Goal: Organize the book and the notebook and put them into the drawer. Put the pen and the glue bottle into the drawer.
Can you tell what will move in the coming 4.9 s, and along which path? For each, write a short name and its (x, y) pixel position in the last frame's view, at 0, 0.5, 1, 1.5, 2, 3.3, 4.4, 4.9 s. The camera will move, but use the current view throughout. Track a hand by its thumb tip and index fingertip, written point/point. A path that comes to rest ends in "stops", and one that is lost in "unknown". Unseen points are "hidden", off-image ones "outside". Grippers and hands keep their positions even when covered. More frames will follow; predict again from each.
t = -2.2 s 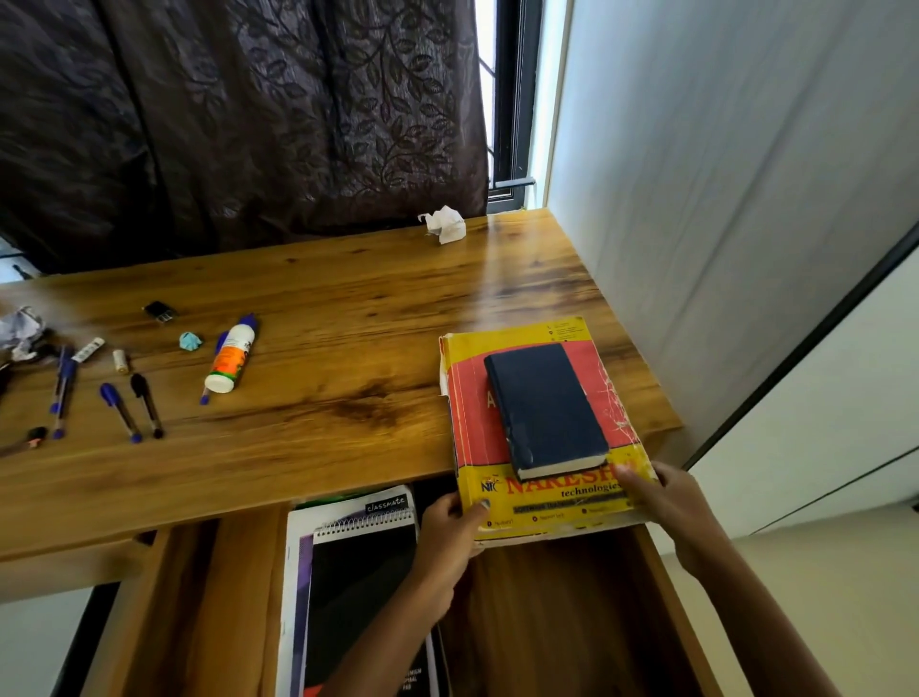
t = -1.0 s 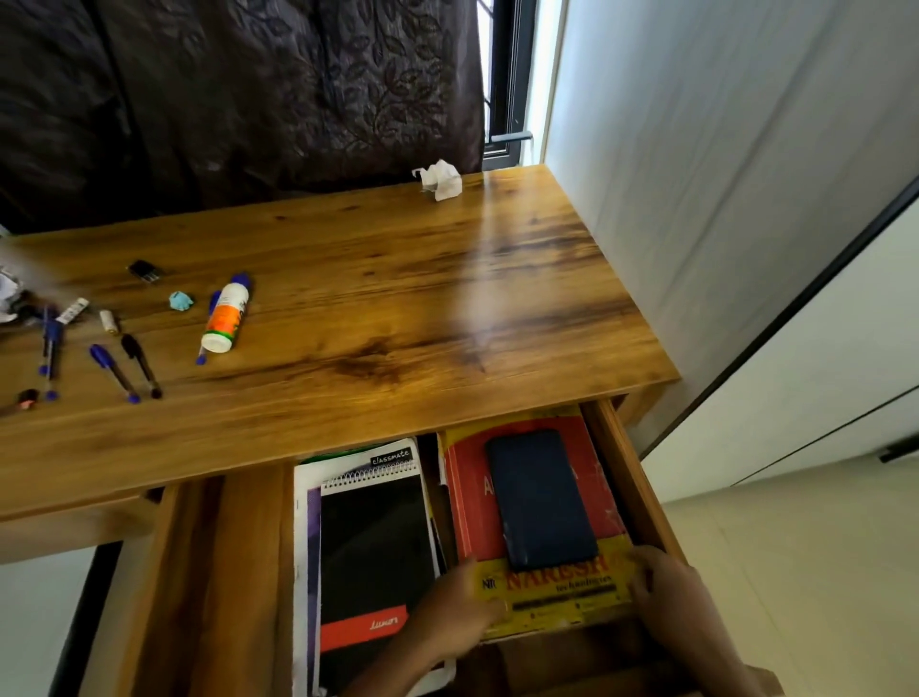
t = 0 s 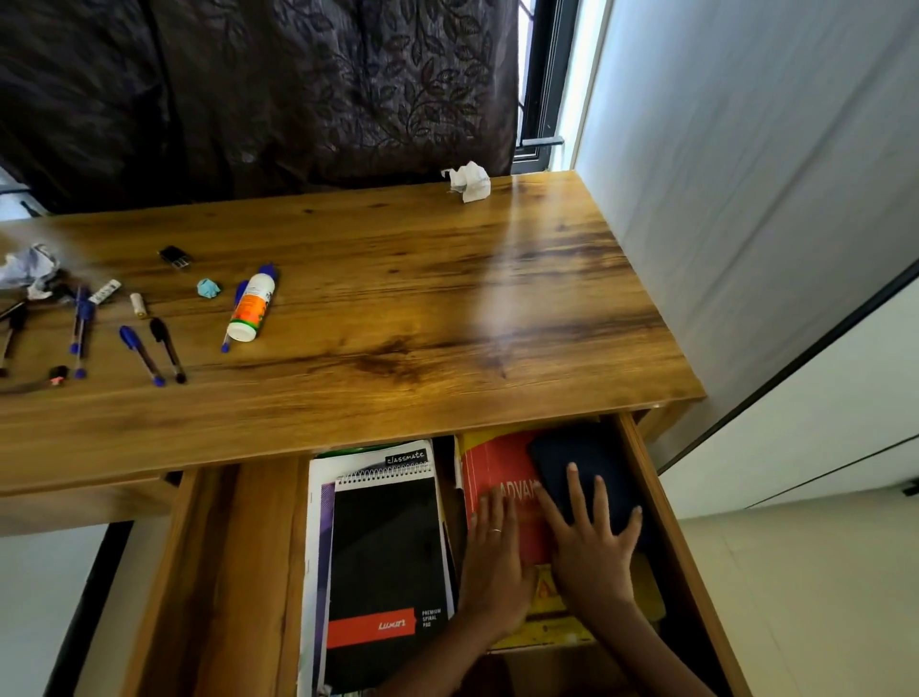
yellow and red book: (553, 532) (552, 536) (559, 511) stops
stack of notebooks with black spiral pad: (382, 566) (382, 566) (383, 571) (420, 565) (417, 564) (409, 535) (380, 499) (380, 499)
left hand: (527, 554)/(505, 483) (536, 538)/(468, 483) (315, 542)/(312, 536) (368, 508)/(362, 530) (364, 547)/(346, 554) (311, 546)/(285, 516) outside (105, 385)/(117, 342)
right hand: (561, 597)/(545, 514) (546, 501)/(545, 476) (368, 608)/(348, 566) (408, 623)/(391, 575) (385, 619)/(382, 549) (317, 594)/(304, 549) (0, 499)/(34, 440) (170, 391)/(188, 372)

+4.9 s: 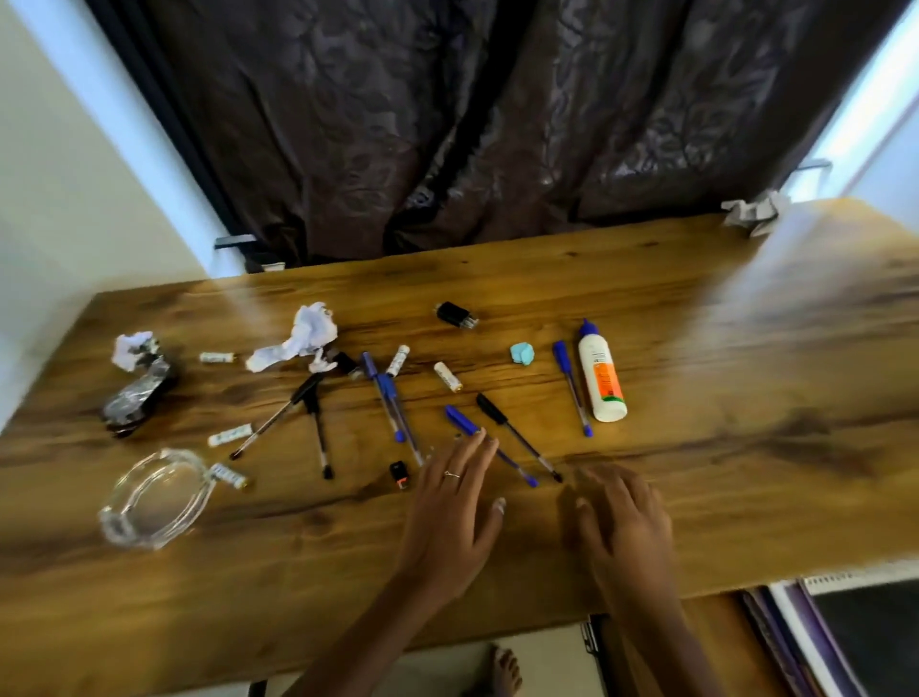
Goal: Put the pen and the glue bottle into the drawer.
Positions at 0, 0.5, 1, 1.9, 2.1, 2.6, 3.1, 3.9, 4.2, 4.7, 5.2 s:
blue-capped pen: (573, 388) (573, 388) (533, 379) (431, 441) (429, 443) (405, 446) (383, 460) (340, 471) (332, 473) (331, 459) (320, 473)
black-capped pen: (520, 437) (520, 437) (520, 437) (445, 408) (425, 433) (410, 441) (393, 454) (344, 462) (337, 465) (332, 466) (327, 466)
blue-capped pen: (491, 446) (491, 446) (491, 446) hidden hidden (481, 426) (394, 450) (347, 452) (340, 455) (336, 455) (332, 455)
blue-capped pen: (404, 421) (404, 421) (404, 421) (404, 421) (404, 421) (404, 421) (404, 421) (404, 421) (405, 420) (355, 458) (332, 466)
left hand: (503, 493)/(494, 434) (505, 503)/(491, 443) (486, 402)/(483, 385) (430, 395)/(454, 387) (430, 393)/(456, 383) (404, 402)/(426, 386) (395, 408)/(418, 398) (332, 425)/(354, 404) (327, 430)/(345, 409) (334, 414)/(363, 404) (305, 419)/(322, 407)
right hand: (581, 499)/(583, 470) (569, 463)/(579, 426) (553, 429)/(550, 409) (455, 429)/(439, 414) (428, 433)/(410, 417) (479, 436)/(469, 430) (388, 445)/(383, 440) (402, 415)/(397, 410) (396, 420)/(394, 410) (347, 443)/(335, 425) (370, 418)/(374, 398)

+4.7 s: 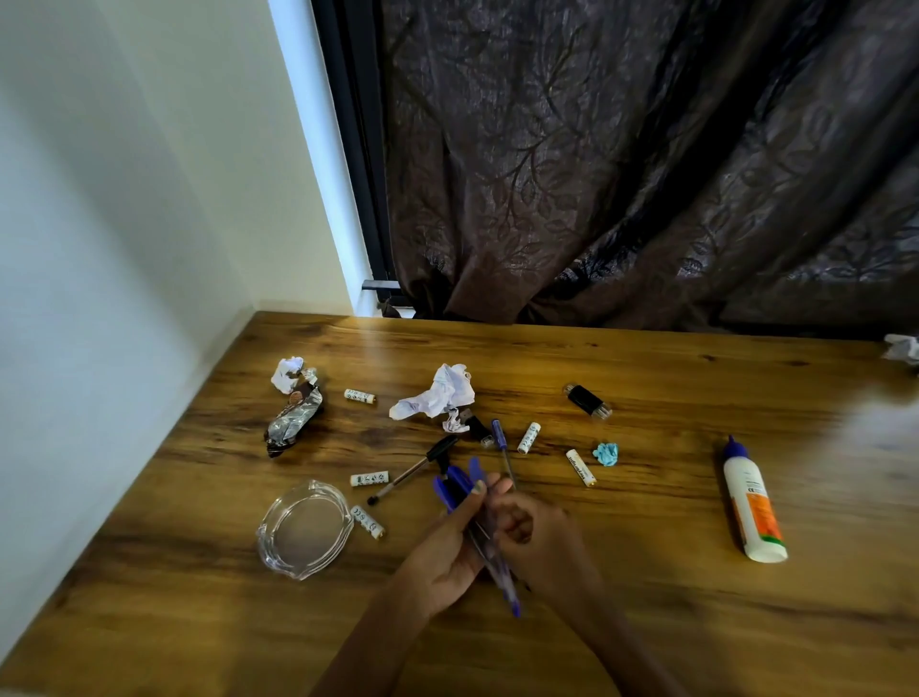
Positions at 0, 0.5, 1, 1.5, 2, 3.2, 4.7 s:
blue-capped pen: (462, 529) (448, 541) (447, 544) (377, 545) (403, 554) (367, 571) outside
black-capped pen: (470, 541) (464, 540) (459, 539) hidden hidden hidden outside
blue-capped pen: (494, 539) (463, 539) hidden hidden hidden hidden hidden
blue-capped pen: (507, 461) (509, 473) (491, 503) (399, 521) (430, 537) (387, 549) outside
black-capped pen: hidden hidden hidden (448, 500) (473, 510) (401, 566) outside
black-capped pen: (412, 470) (412, 470) (412, 470) (412, 470) (412, 470) (455, 475) outside
left hand: (488, 492)/(507, 484) (454, 489)/(469, 478) (468, 492)/(475, 482) (396, 495)/(401, 476) (425, 514)/(432, 500) (388, 516)/(408, 511) outside
right hand: (496, 526)/(485, 503) (505, 495)/(508, 474) (501, 518)/(496, 498) (446, 495)/(450, 477) (470, 507)/(476, 473) (446, 501)/(433, 485) outside

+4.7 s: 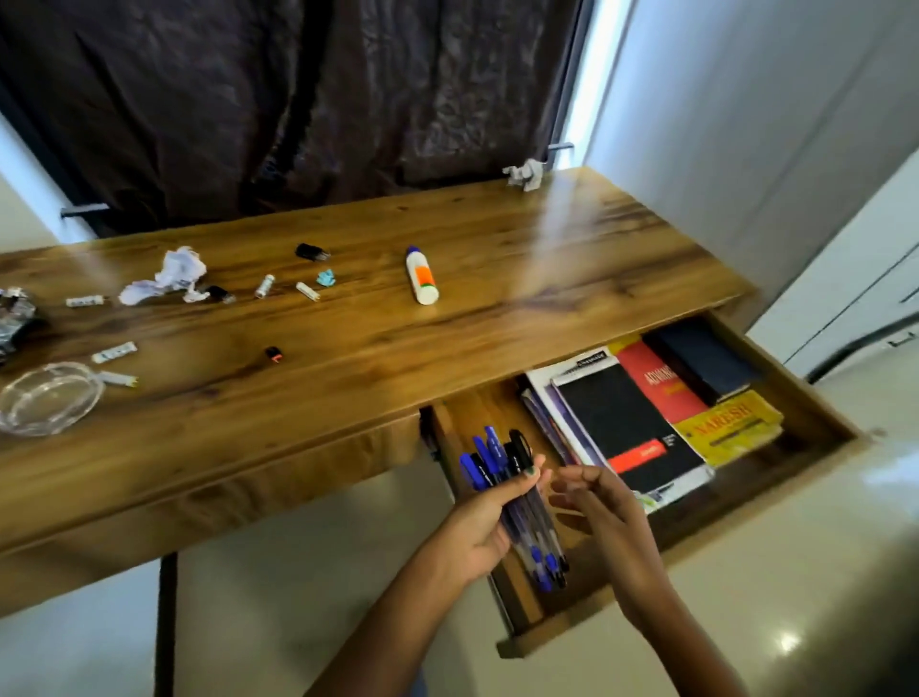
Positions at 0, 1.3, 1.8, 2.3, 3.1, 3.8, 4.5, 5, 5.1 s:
left hand: (542, 479)/(550, 463) (529, 499)/(503, 484) (551, 525)/(513, 479) (547, 529)/(507, 483) (621, 534)/(533, 523) (599, 551)/(523, 524) (523, 527)/(498, 478) (546, 500)/(513, 464) (543, 483)/(518, 458)
right hand: (567, 485)/(553, 479) (536, 490)/(521, 492) (541, 503)/(521, 464) (536, 484)/(513, 481) (518, 489)/(475, 481) (523, 490)/(485, 479) (540, 492)/(510, 483) (535, 410)/(523, 412) (527, 372)/(515, 372)

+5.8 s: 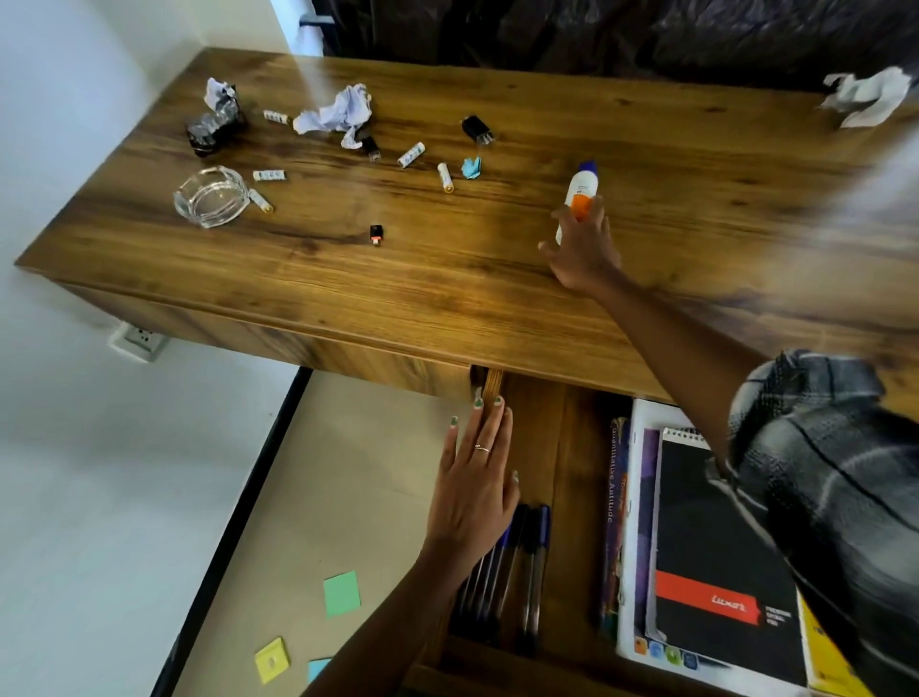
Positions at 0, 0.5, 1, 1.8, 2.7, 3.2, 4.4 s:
white and orange glue bottle: (577, 204) (594, 287) (601, 557) (580, 566) (583, 601) (598, 609) (598, 609)
wooden drawer: (704, 568) (704, 568) (704, 568) (704, 568) (704, 568) (704, 568) (746, 577)
left hand: (516, 474)/(502, 412) (515, 476)/(502, 410) (504, 458)/(495, 408) (501, 456)/(495, 409) (503, 462)/(494, 414) (502, 536)/(465, 478) outside/(621, 681)
right hand: (543, 243)/(558, 213) (582, 323)/(579, 292) (584, 616)/(582, 552) (554, 521)/(560, 490) (564, 581)/(596, 542) (608, 605)/(622, 552) outside

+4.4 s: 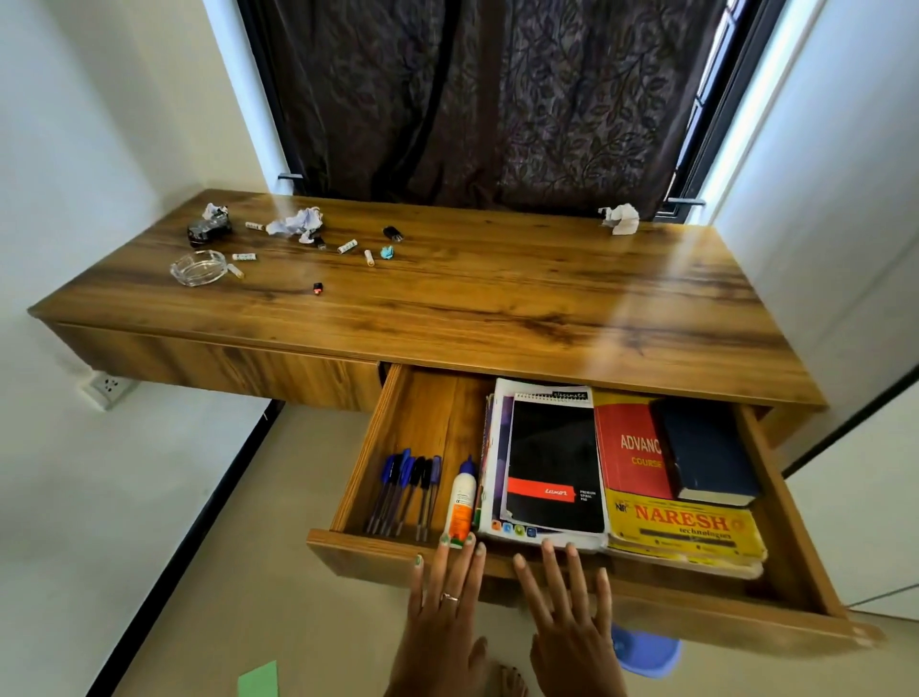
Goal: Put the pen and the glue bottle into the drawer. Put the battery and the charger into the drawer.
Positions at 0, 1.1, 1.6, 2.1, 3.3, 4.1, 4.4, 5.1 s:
wooden drawer: (574, 496) (577, 418) (578, 408) (572, 411) (572, 411) hidden hidden hidden
small white battery: (369, 257) (369, 257) (369, 257) (369, 257) (369, 257) (368, 252) (306, 241) hidden
left hand: (486, 651)/(476, 556) (487, 456)/(487, 397) (500, 415)/(493, 364) (483, 444)/(480, 391) (275, 304)/(265, 275) (270, 268)/(274, 248) (241, 281)/(250, 260) (210, 281)/(195, 260)
right hand: (547, 643)/(520, 548) (560, 466)/(535, 401) (560, 417)/(541, 372) (521, 443)/(505, 388) (300, 300)/(315, 275) (365, 271)/(369, 259) (309, 250)/(308, 238) (193, 258)/(191, 255)

